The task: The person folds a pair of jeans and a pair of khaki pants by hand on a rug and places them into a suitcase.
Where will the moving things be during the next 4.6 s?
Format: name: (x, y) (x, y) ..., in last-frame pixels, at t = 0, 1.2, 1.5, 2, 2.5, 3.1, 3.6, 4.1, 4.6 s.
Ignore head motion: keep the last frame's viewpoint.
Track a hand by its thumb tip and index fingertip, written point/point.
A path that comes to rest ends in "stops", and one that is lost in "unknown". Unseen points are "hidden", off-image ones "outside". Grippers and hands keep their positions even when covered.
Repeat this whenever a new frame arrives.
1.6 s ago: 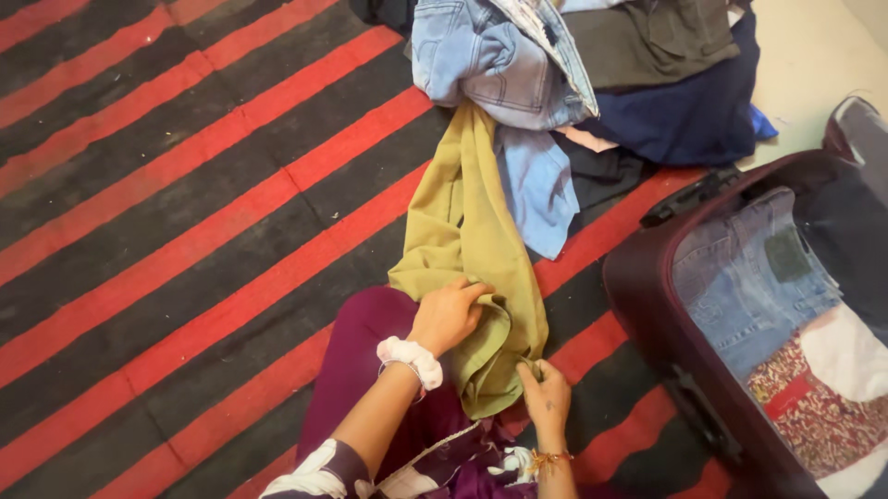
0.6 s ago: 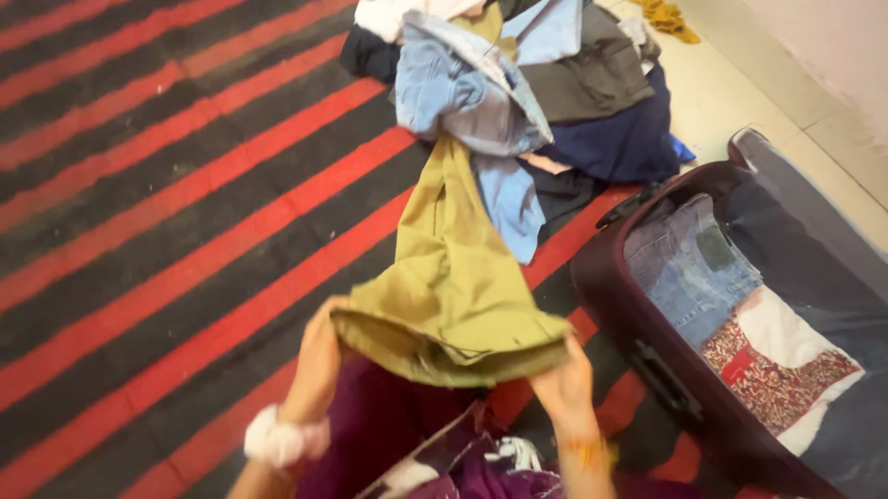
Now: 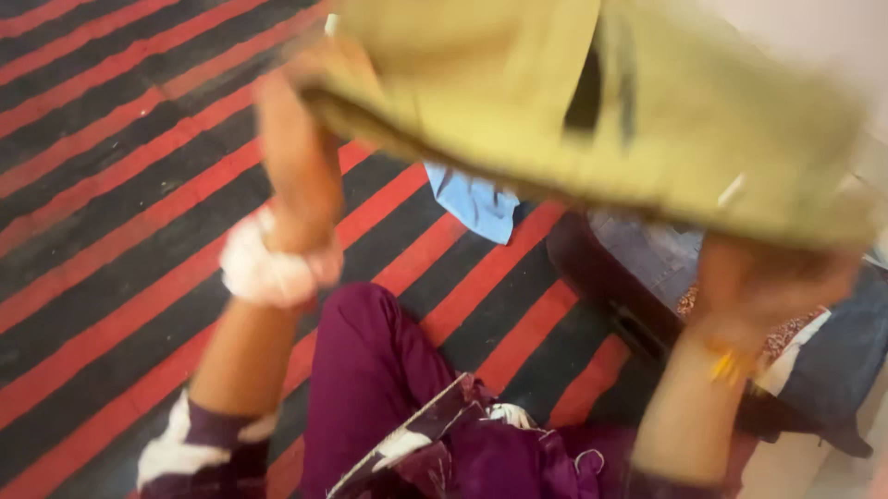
khaki pants: (583, 90) (488, 176) (461, 236) (478, 227) (478, 234) (478, 232) (477, 236) (479, 228) (473, 236)
left hand: (318, 101)/(362, 108) (335, 203)/(342, 190) (366, 300)/(364, 276) (473, 277)/(461, 270) (469, 289)/(464, 280) (457, 263)/(455, 265) (458, 259)/(458, 253) (465, 260)/(459, 239) (460, 262)/(465, 250)
right hand: (786, 176)/(754, 154) (622, 250)/(628, 259) (542, 337)/(551, 321) (483, 328)/(490, 308) (494, 312)/(494, 310) (479, 267)/(480, 256) (475, 264)/(477, 259) (475, 267)/(475, 261) (470, 269)/(473, 266)

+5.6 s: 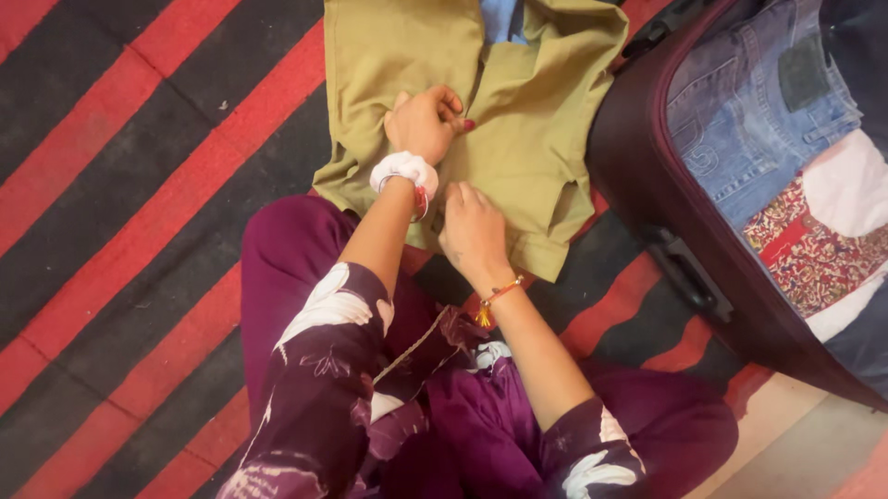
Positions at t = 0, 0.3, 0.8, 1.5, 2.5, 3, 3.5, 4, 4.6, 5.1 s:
khaki pants: (472, 111) (471, 114) (474, 117) (498, 130) (93, 97) (123, 185) (157, 207) (195, 253) (181, 256) (65, 294)
left hand: (467, 124)/(456, 113) (468, 129)/(455, 117) (406, 197)/(409, 178) (426, 226)/(427, 197) (32, 405)/(46, 369) outside outside outside outside outside
right hand: (452, 220)/(451, 208) (447, 251)/(444, 233) (524, 256)/(551, 244) (631, 280)/(638, 269) outside (339, 127)/(346, 115) outside (637, 166)/(612, 144) (502, 146)/(567, 111) outside

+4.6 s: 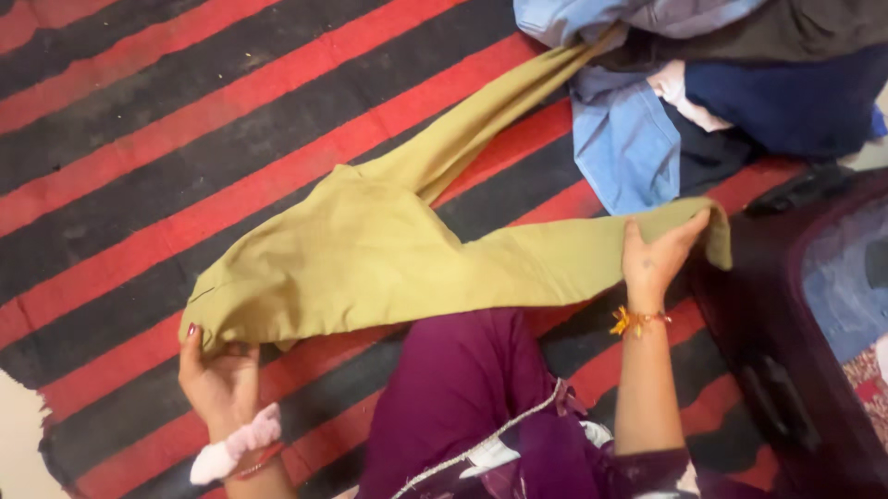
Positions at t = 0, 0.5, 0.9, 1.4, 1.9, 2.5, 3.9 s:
khaki pants: (395, 243) (378, 234) (291, 144) (332, 148) (334, 149) (359, 160) (312, 186)
left hand: (189, 333)/(196, 316) (59, 270)/(82, 253) (326, 241)/(301, 217) (302, 274)/(306, 258) (315, 288)/(310, 251) (313, 289)/(305, 247) (215, 313)/(218, 275)
right hand: (634, 223)/(695, 208) (790, 80)/(823, 44) (569, 83)/(568, 70) (585, 73)/(567, 69) (650, 36)/(641, 24) (802, 128)/(805, 115) (508, 229)/(504, 221)

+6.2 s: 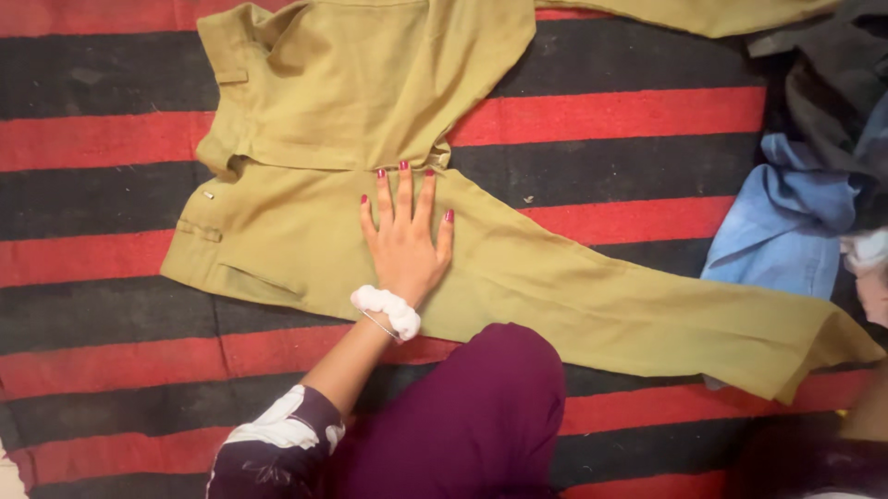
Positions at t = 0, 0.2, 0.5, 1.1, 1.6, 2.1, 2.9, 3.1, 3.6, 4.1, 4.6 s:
khaki pants: (437, 180) (437, 180) (437, 180) (437, 125) (423, 134) (417, 145) (424, 137) (422, 127) (398, 138) (404, 127) (445, 125)
light blue jeans: hidden (882, 88) outside stops
left hand: (446, 217)/(426, 171) (430, 213)/(413, 178) (272, 44)/(271, 29) outside (370, 263)/(364, 215) (332, 278)/(354, 234) (452, 143)/(432, 77) (441, 143)/(426, 90) (325, 118)/(297, 88) outside (461, 147)/(439, 91)

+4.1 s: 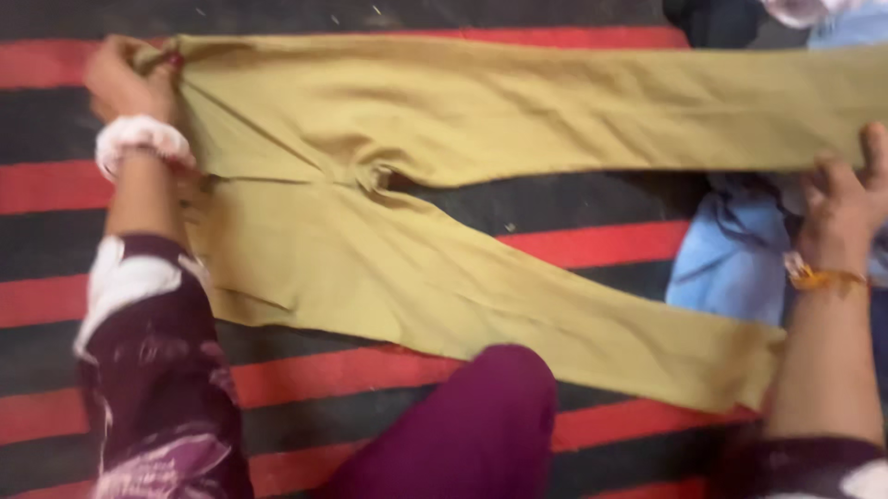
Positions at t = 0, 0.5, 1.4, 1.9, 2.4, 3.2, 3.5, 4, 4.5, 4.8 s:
khaki pants: (382, 187) (420, 187) (423, 202) (415, 200) (427, 225) (424, 245) (407, 214) (411, 214) (400, 210) (396, 213)
left hand: (172, 66)/(146, 58) (435, 208)/(415, 161) (432, 229)/(414, 193) (425, 223)/(408, 185) (376, 350)/(354, 309) (362, 345)/(343, 310) (360, 346)/(339, 310) (427, 325)/(443, 306) (412, 356)/(413, 339) (425, 362)/(426, 354)
right hand: (819, 167)/(870, 132) (830, 152)/outside (472, 197)/(467, 168) (685, 346)/(733, 344) (735, 374)/(770, 380) (748, 330)/(786, 324) (506, 356)/(518, 317) (563, 362)/(576, 336) (578, 345)/(611, 338) (599, 333)/(619, 328)

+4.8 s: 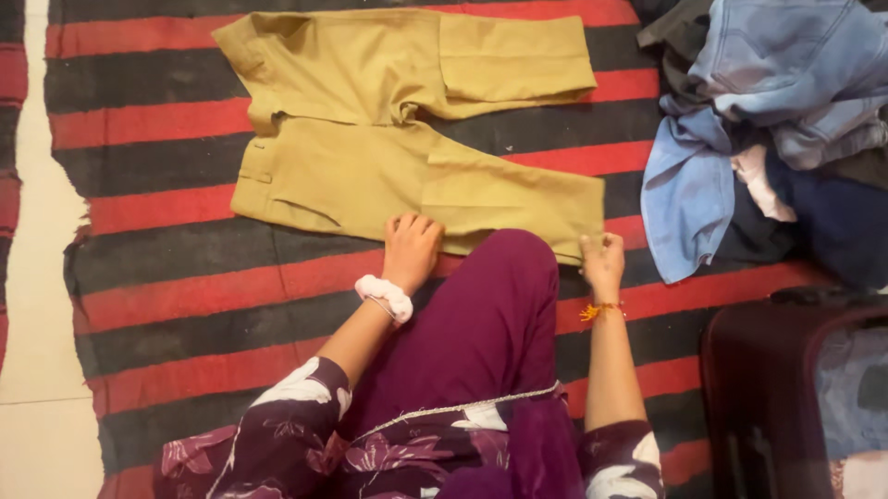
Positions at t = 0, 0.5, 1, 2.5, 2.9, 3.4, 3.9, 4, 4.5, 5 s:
khaki pants: (413, 132) (406, 126) (405, 106) (517, 89) (596, 105) (509, 162) (513, 159) (514, 157) (512, 146) (539, 128)
left hand: (441, 236)/(441, 228) (301, 227)/(316, 189) (282, 159)/(284, 145) (300, 24)/(305, 18) outside (347, 132)/(356, 130) (364, 108)/(338, 96) (362, 103)/(339, 92) (338, 49)/(332, 34) (457, 7)/outside
right hand: (584, 237)/(600, 235) (571, 271)/(559, 247) (593, 201)/(586, 193) (751, 153)/(742, 147) (815, 209)/(808, 199) (633, 288)/(631, 280) (609, 273)/(611, 254) (597, 265)/(599, 249) (612, 262)/(617, 259) (707, 152)/(714, 145)

